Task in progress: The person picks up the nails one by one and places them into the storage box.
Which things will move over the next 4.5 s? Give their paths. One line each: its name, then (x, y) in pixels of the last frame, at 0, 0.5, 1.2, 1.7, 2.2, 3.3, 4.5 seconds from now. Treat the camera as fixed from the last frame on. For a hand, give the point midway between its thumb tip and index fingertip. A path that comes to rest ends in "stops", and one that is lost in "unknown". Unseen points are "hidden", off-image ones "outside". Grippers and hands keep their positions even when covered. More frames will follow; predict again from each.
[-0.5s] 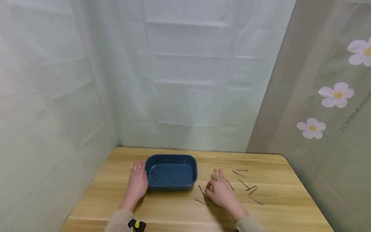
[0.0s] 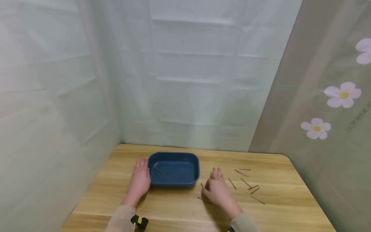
thin dark metal nail: (203, 188) (204, 188) (204, 188) (204, 188) (204, 187) (205, 184) (208, 180)
right hand: (198, 191) (199, 193) (201, 193) (201, 193) (201, 194) (202, 192) (205, 186)

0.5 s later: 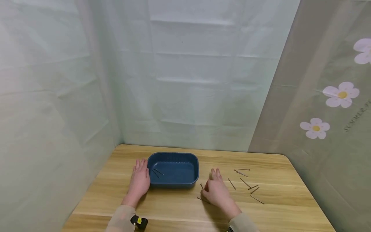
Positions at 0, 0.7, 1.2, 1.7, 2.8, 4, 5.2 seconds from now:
thin dark metal nail: (203, 188) (204, 188) (203, 188) (203, 187) (204, 184) (207, 180) (206, 179)
right hand: (198, 193) (201, 193) (201, 193) (201, 194) (202, 192) (205, 186) (205, 184)

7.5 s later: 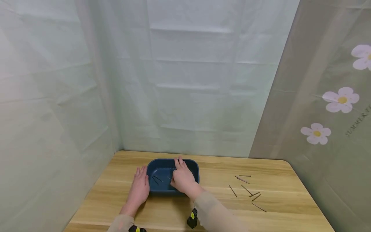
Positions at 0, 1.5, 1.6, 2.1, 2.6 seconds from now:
thin dark metal nail: (170, 180) (162, 177) (162, 177) (161, 176) (159, 176)
right hand: (169, 183) (163, 177) (162, 177) (161, 177) (159, 178)

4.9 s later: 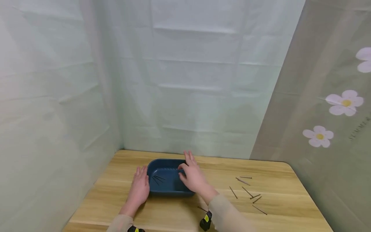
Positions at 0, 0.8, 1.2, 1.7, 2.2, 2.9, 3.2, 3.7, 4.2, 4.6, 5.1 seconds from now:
right hand: (173, 173) (197, 179) (204, 182) (213, 193) (216, 203) (210, 211) (208, 212) (205, 214) stops

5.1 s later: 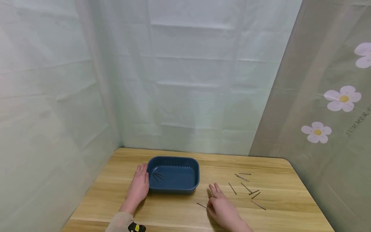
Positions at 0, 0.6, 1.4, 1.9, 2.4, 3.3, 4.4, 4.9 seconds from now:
thin dark metal nail: (203, 206) (203, 206) (204, 206) (204, 207) (204, 207) (205, 204) (210, 196) (211, 192)
right hand: (203, 210) (204, 210) (205, 208) (205, 209) (205, 209) (206, 206) (209, 199) (212, 196)

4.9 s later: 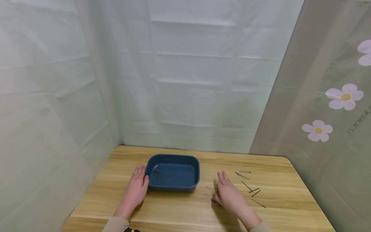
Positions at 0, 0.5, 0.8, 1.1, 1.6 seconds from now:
thin dark metal nail: (212, 190) (213, 185) (213, 180) (212, 172) (202, 168)
right hand: (212, 194) (213, 189) (213, 185) (212, 177) (202, 171)

